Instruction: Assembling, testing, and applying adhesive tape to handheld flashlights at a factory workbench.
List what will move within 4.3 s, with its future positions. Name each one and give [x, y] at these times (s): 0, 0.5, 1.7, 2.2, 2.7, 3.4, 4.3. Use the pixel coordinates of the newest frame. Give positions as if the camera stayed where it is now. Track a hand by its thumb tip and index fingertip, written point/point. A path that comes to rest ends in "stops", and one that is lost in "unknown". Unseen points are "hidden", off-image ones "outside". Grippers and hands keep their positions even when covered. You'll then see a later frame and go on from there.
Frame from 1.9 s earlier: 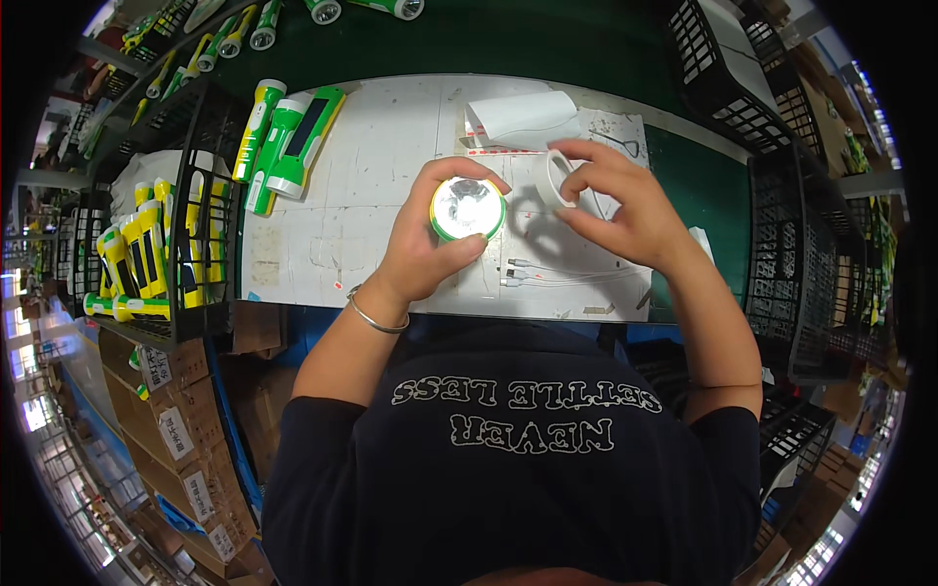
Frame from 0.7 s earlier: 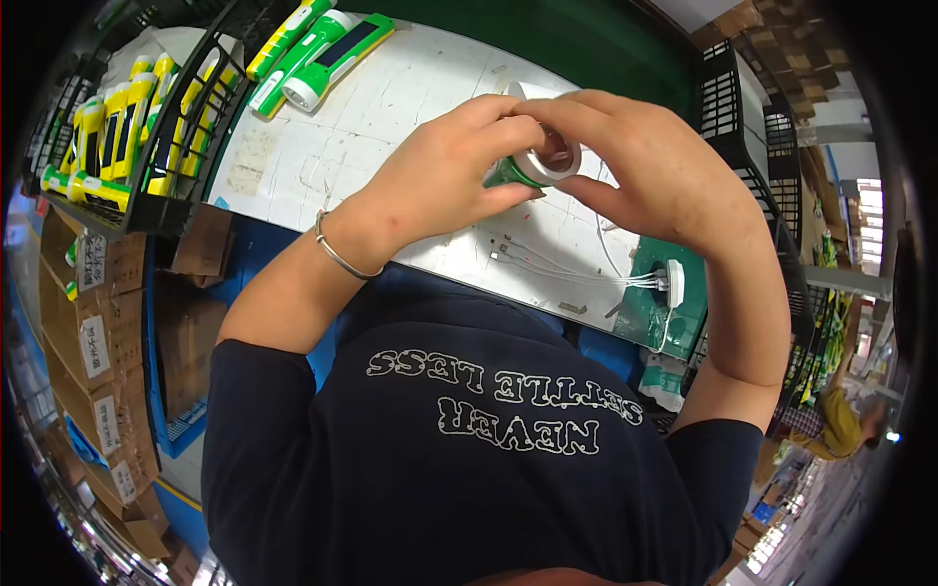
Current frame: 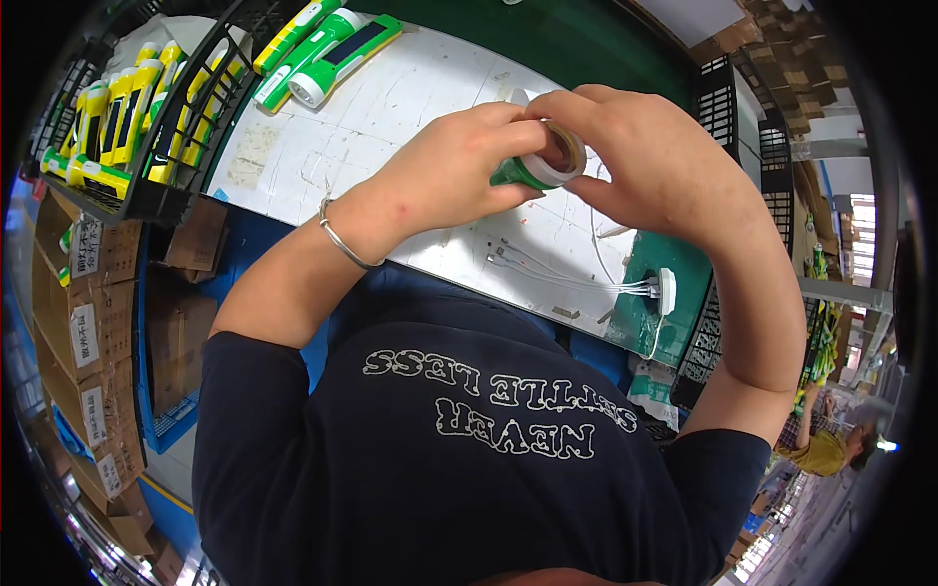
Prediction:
green and yellow flashlight: [523, 167] [517, 169] [535, 166] [535, 171] [533, 149] [571, 182] [547, 185]
white bezel ring: [553, 154] [561, 151] [563, 161] [561, 164] [508, 75] [596, 108] [581, 116]
left hand: [527, 189]/[545, 160] [530, 191]/[553, 159] [539, 200]/[560, 130] [541, 199]/[546, 131] [506, 98]/[506, 48] [572, 112]/[596, 123] [564, 142]/[566, 174]
right hand: [554, 172]/[567, 141] [550, 187]/[599, 162] [544, 182]/[602, 165] [550, 190]/[595, 161] [518, 222]/[532, 169] [535, 229]/[531, 205] [597, 203]/[574, 216]

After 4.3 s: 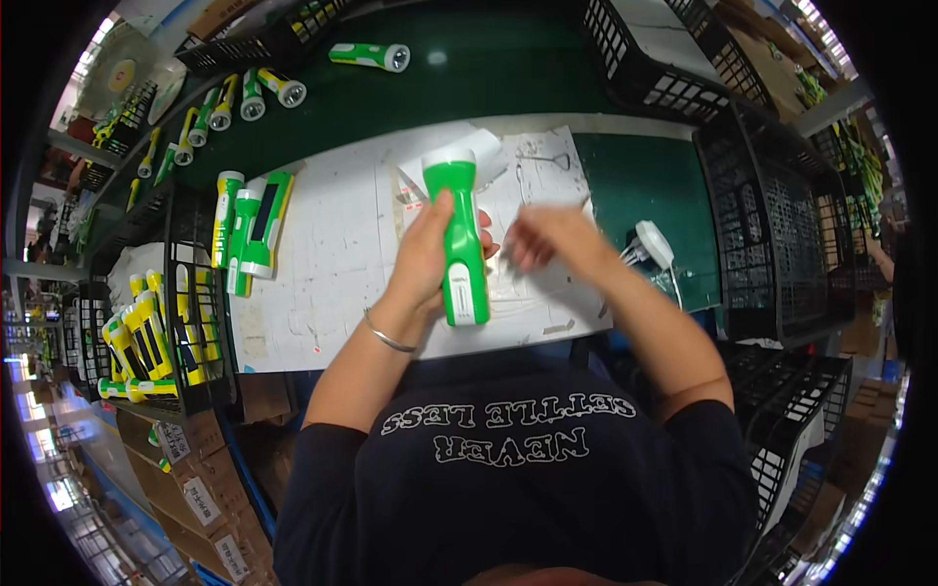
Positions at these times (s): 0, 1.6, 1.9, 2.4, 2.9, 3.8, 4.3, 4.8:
green and yellow flashlight: [460, 237] [432, 236] [433, 250] [442, 250] [436, 236] [476, 225] [476, 227] [94, 422]
white bezel ring: [448, 157] [424, 149] [444, 175] [526, 212] [455, 171] [504, 173] [513, 180] hidden
white charging cable: hidden hidden [539, 244] [548, 242] [554, 240] [557, 272] [553, 276] [534, 235]
left hand: [446, 194]/[476, 212] [431, 196]/[443, 188] [454, 229]/[447, 205] [378, 295]/[385, 251] [459, 267]/[435, 224] [489, 267]/[467, 212] [473, 259]/[454, 204] [105, 399]/[70, 388]
right hand: [519, 218]/[513, 239] [469, 259]/[510, 264] [521, 180]/[517, 191] [520, 254]/[504, 190] [525, 200]/[539, 197] [509, 241]/[526, 273] [504, 244]/[527, 276] [541, 206]/[538, 198]

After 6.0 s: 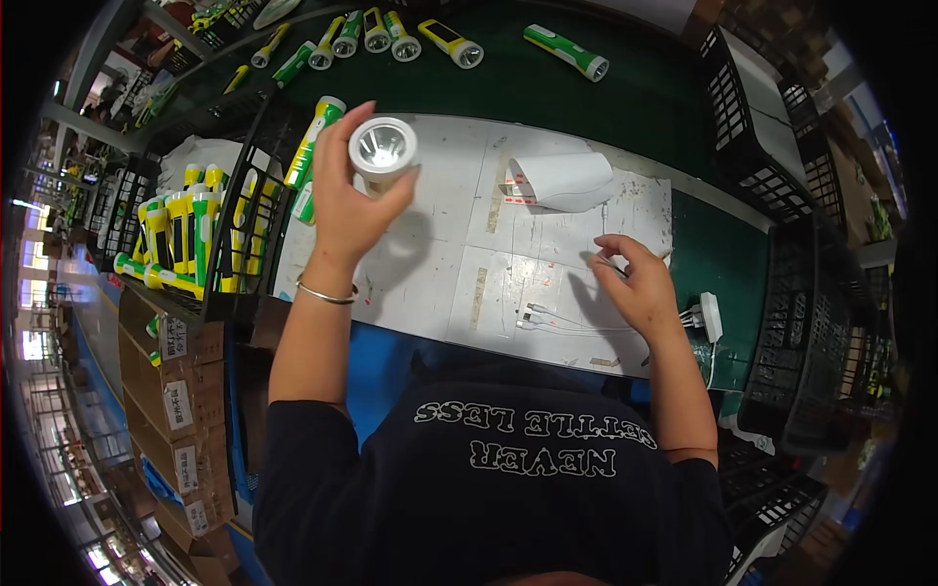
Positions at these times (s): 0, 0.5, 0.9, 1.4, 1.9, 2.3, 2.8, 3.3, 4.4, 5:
green and yellow flashlight: [381, 161] [510, 246] [521, 286] [564, 267] [562, 275] [568, 273] [568, 273] [556, 239] [528, 251] [570, 150]
left hand: [409, 173]/[373, 112] [526, 286]/[501, 158] [493, 370]/[543, 201] [564, 252]/[589, 235] [564, 230]/[585, 257] [569, 229]/[594, 252] [570, 230]/[593, 251] [553, 202]/[571, 211] [519, 201]/[548, 206] [581, 104]/[592, 135]
right hand: [595, 266]/[602, 246] [572, 274]/[581, 250] [560, 310]/[560, 263] [564, 339]/[514, 326] [564, 312]/[517, 333] [570, 317]/[520, 326] [573, 315]/[519, 328] [571, 295]/[520, 312] [552, 309]/[501, 327] [559, 291]/[512, 303]

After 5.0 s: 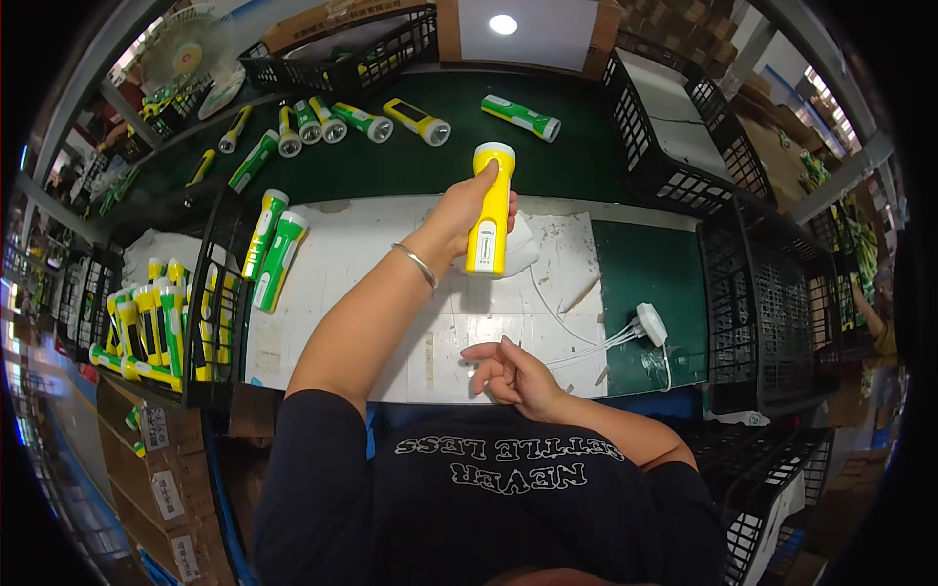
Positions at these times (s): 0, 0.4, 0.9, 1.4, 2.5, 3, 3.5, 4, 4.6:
green and yellow flashlight: [490, 209] [506, 197] [520, 249] [525, 306] [522, 312] [520, 311] [520, 312] [528, 230] outside
left hand: [491, 166]/[507, 192] [509, 153]/[521, 177] [522, 200]/[536, 221] [531, 218]/[548, 230] [532, 243]/[546, 252] [526, 278]/[537, 281] [528, 282]/[534, 279] [477, 228]/[473, 206] [467, 254]/[457, 225]
right hand: [502, 338]/[461, 358] [503, 333]/[465, 350] [540, 299]/[511, 306] [515, 344]/[493, 353] [502, 349]/[492, 359] [501, 344]/[492, 358] [500, 345]/[491, 359] [536, 273]/[532, 270] outside

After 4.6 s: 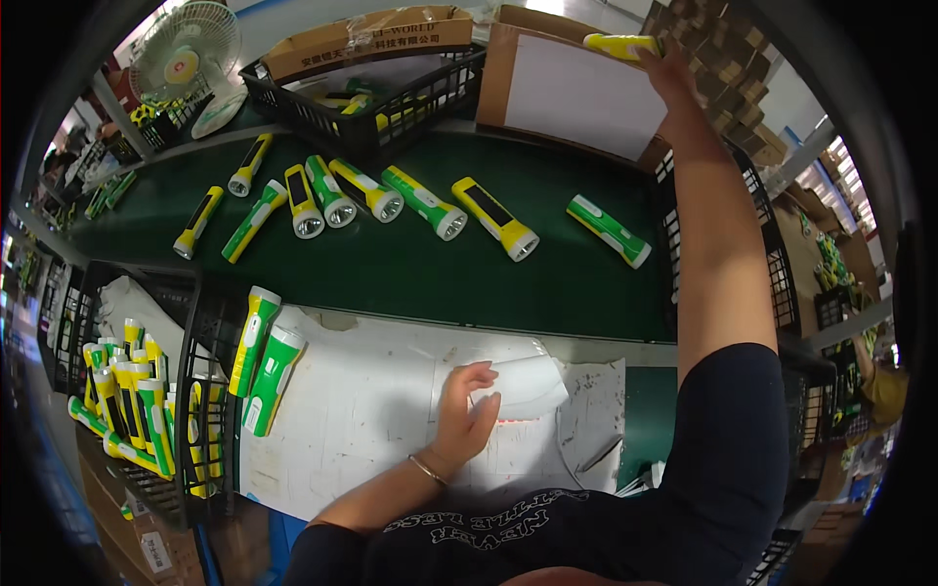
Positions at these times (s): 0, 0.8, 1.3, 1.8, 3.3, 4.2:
green and yellow flashlight: [271, 381] [260, 398] [362, 428] [431, 540] [451, 508] [477, 511]
white bezel ring: [289, 335] [328, 379] [365, 414] [395, 509] hidden hidden
silver reflector cup: hidden hidden [365, 413] [391, 506] [456, 494] [497, 504]
left hand: [495, 399]/[488, 367] [324, 358]/[294, 326] [401, 456]/[338, 393] [440, 565]/[435, 485] [472, 530]/[464, 485] [489, 519]/[490, 476]
right hand: [642, 47]/[664, 40] [611, 371]/[613, 355] [601, 419]/[604, 395] [577, 467]/[581, 441] [519, 520]/[516, 481] [510, 535]/[507, 532]

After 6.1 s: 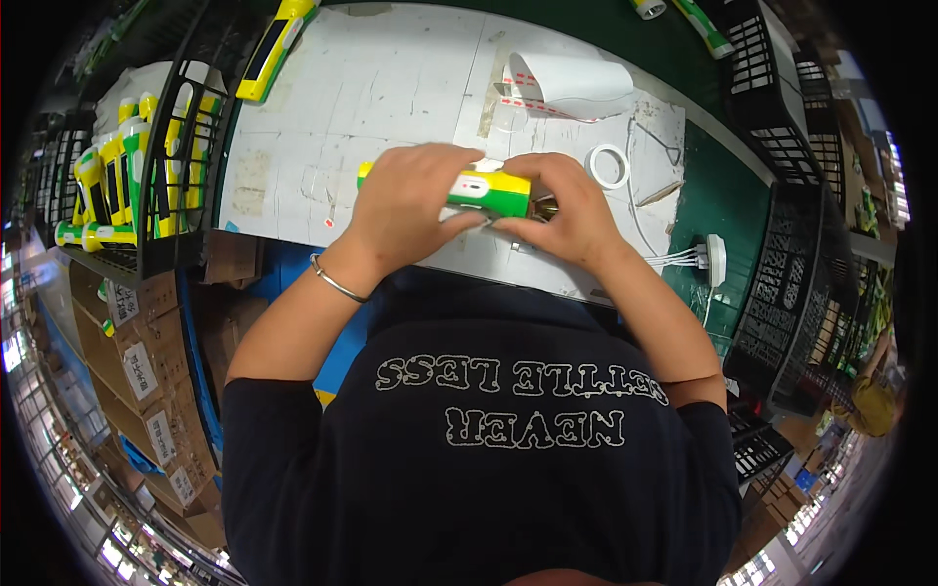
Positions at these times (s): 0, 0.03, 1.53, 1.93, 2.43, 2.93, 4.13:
green and yellow flashlight: [447, 188] [445, 184] [510, 163] [518, 178] [512, 173] [476, 157] [443, 148]
silver reflector cup: [542, 207] [541, 201] [544, 166] [537, 167] [516, 168] [476, 152] [435, 131]
left hand: [471, 206]/[482, 156] [476, 208]/[491, 153] [529, 203]/[531, 112] [524, 207]/[527, 114] [514, 210]/[523, 122] [482, 193]/[471, 102] [434, 159]/[436, 90]
right hand: [507, 220]/[515, 169] [506, 223]/[515, 167] [553, 217]/[558, 195] [533, 230]/[538, 130] [517, 242]/[515, 138] [572, 159]/[571, 102] [513, 118]/[510, 110]

